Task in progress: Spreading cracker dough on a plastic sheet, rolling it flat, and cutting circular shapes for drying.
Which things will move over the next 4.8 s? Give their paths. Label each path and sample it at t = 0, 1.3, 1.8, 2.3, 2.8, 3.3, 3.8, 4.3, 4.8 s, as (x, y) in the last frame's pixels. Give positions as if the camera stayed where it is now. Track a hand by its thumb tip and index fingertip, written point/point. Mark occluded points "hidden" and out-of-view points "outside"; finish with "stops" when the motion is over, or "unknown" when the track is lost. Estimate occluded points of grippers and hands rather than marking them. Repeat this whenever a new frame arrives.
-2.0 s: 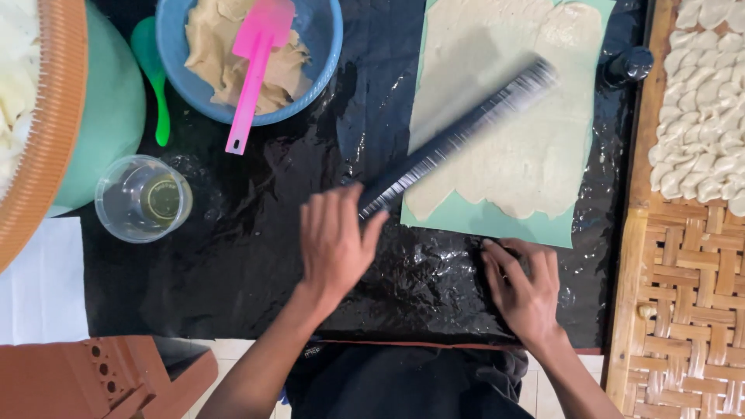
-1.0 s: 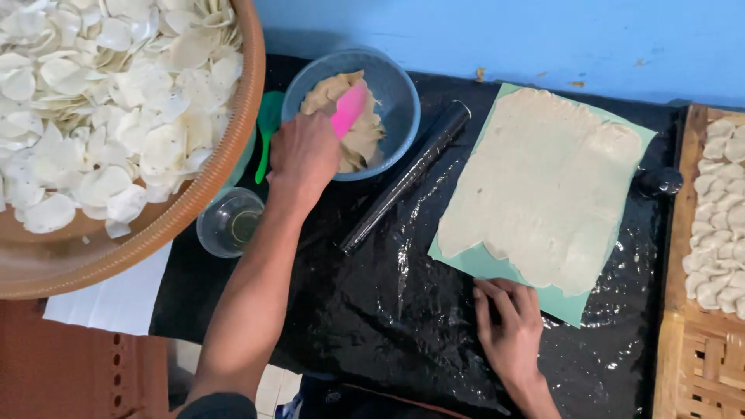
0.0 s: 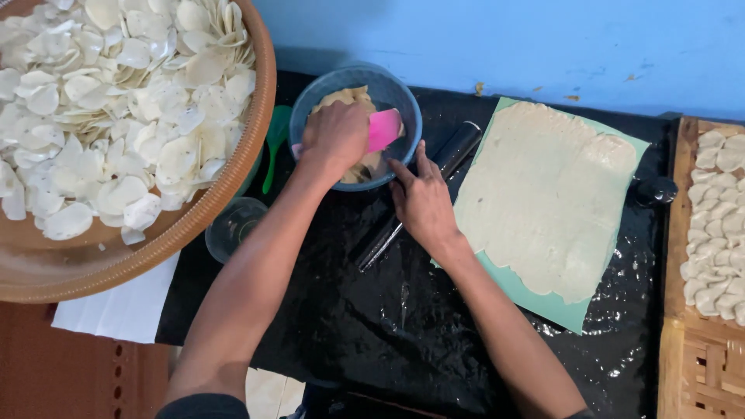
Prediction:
pink spatula: (363, 135) (331, 161) (357, 156) (361, 186) (426, 277) (428, 280) (419, 292) (431, 288) (433, 287)
left hand: (358, 127)/(356, 127) (329, 154)/(334, 153) (352, 145)/(353, 146) (350, 189)/(355, 178) (417, 282)/(421, 273) (406, 314)/(426, 269) (402, 326)/(423, 277) (421, 323)/(439, 276) (419, 341)/(446, 281)
right hand: (396, 185)/(390, 157) (408, 196)/(396, 156) (404, 194)/(404, 156) (457, 252)/(459, 221) (521, 324)/(527, 306) (517, 320)/(516, 307) (513, 319)/(512, 305) (508, 320)/(507, 306) (508, 323)/(503, 305)

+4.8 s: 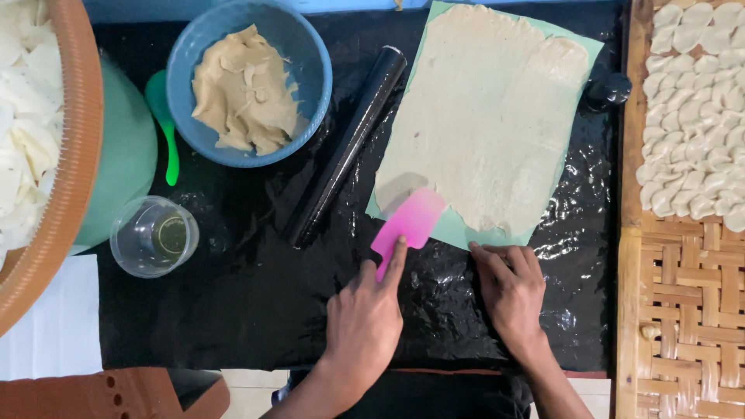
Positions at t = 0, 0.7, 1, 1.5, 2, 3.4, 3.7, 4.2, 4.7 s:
black rolling pin: (347, 148) (347, 148) (347, 148) (347, 148) (347, 148) (453, 236) (453, 239) (463, 195) (451, 224)
pink spatula: (392, 242) (403, 250) (416, 256) (378, 237) (393, 253) (237, 109) stops
left hand: (387, 302)/(405, 233) (404, 297)/(410, 240) (415, 300)/(419, 244) (382, 290)/(390, 224) (394, 287)/(397, 240) (393, 251)/(422, 218) (417, 254)/(424, 213) (440, 151)/(430, 101) (426, 221)/(408, 171)
right hand: (479, 261)/(472, 244) (478, 259)/(471, 242) (479, 259)/(472, 242) (478, 259)/(472, 244) (478, 260)/(473, 246) (514, 255)/(527, 225) (491, 252)/(502, 213) (504, 159)/(530, 119) (495, 222)/(529, 183)

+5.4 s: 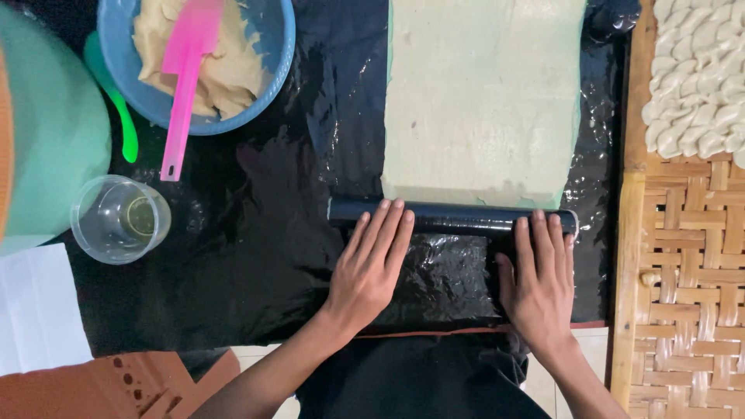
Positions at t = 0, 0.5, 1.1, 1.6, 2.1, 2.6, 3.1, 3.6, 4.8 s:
black rolling pin: (452, 218) (466, 251) (474, 224) (475, 164) (477, 130) (484, 187) (490, 199) (452, 124) (301, 91)
pink spatula: (187, 72) (187, 72) (187, 72) (187, 72) (187, 72) (187, 72) (187, 72) (187, 72) (145, 57)
green plastic sheet with dough: (481, 93) (481, 93) (481, 93) (481, 93) (481, 93) (481, 93) (481, 93) (482, 90) (447, 83)
left hand: (394, 247)/(407, 214) (402, 264)/(411, 237) (432, 245)/(421, 192) (445, 109)/(411, 51) (440, 88)/(415, 42) (413, 212)/(422, 162) (420, 219)/(420, 197) (375, 188)/(364, 158) (148, 63)/(156, 66)
right hand: (503, 254)/(524, 218) (517, 264)/(549, 251) (515, 235)/(531, 199) (523, 112)/(560, 68) (553, 20)/outside (526, 173)/(560, 123) (573, 246)/(612, 227) (539, 224)/(553, 201) (502, 211)/(544, 184)

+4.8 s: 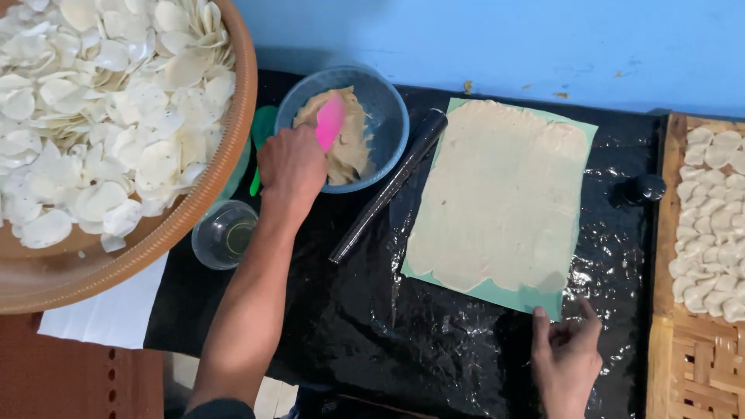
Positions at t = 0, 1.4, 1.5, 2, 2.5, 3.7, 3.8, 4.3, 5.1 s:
pink spatula: (317, 140) (346, 141) (348, 148) (402, 239) (450, 289) (466, 303) (469, 303) (465, 302) (332, 156)
green plastic sheet with dough: (501, 203) (490, 188) stops
left hand: (306, 143)/(307, 145) (343, 136)/(341, 141) (344, 149)/(345, 145) (394, 257)/(391, 239) (437, 323)/(447, 283) (455, 343)/(470, 296) (459, 345)/(472, 298) (453, 348)/(473, 298) (342, 186)/(329, 161)
right hand: (535, 314)/(574, 300) (372, 172)/(403, 135) (372, 173)/(405, 138) (476, 318)/(494, 303) (497, 306)/(534, 305) (507, 310)/(523, 310) (508, 310)/(522, 309) (514, 312)/(531, 314) (527, 314)/(541, 299)

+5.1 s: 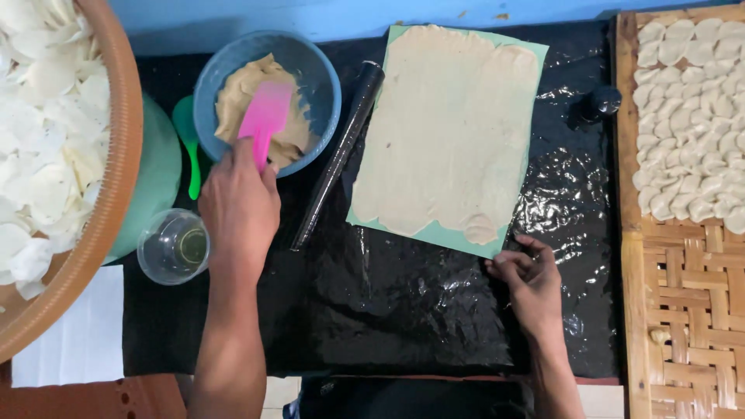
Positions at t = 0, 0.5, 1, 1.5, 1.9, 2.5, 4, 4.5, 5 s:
black rolling pin: (338, 155) (338, 155) (466, 237) (470, 236) (478, 196) (466, 228) (468, 229) (471, 185) (461, 226)
left hand: (271, 167)/(248, 143) (326, 208)/(304, 173) (398, 242)/(430, 208) (458, 252)/(450, 197) (479, 157)/(463, 108) (464, 246)/(450, 191) (469, 220)/(454, 171) (482, 130)/(460, 92) (462, 226)/(449, 179)
right hand: (503, 257)/(517, 239) (517, 269)/(520, 245) (579, 243)/(605, 220) (531, 236)/(558, 199) (553, 148)/(593, 118) (529, 224)/(572, 189) (530, 233)/(557, 192) (544, 140)/(576, 108) (519, 246)/(558, 210)

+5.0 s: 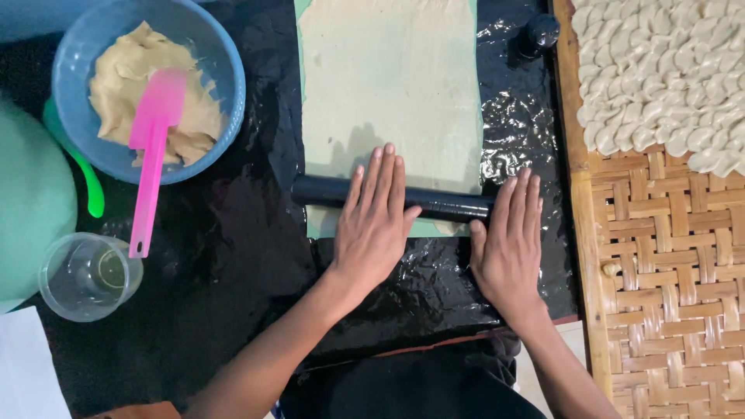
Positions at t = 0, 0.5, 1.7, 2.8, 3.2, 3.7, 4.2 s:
black rolling pin: (417, 203) (412, 210) (267, 171) (260, 174) stops
green plastic sheet with dough: (390, 107) (390, 107) (469, 174) (470, 198) stops
small black round cutter: (538, 35) (538, 35) (538, 35) (402, 122) (371, 121) (376, 120) (417, 115)
left hand: (417, 208)/(397, 159) (387, 223)/(399, 199) (276, 187)/(246, 168) (362, 101)/(363, 95) (359, 102)/(360, 100) (359, 101)/(359, 102) (360, 104)/(357, 105)
right hand: (477, 220)/(513, 178) (508, 246)/(529, 212) (579, 282)/(588, 258) (405, 141)/(421, 102) (377, 139)/(391, 104) (376, 132)/(397, 103) (418, 128)/(439, 86)

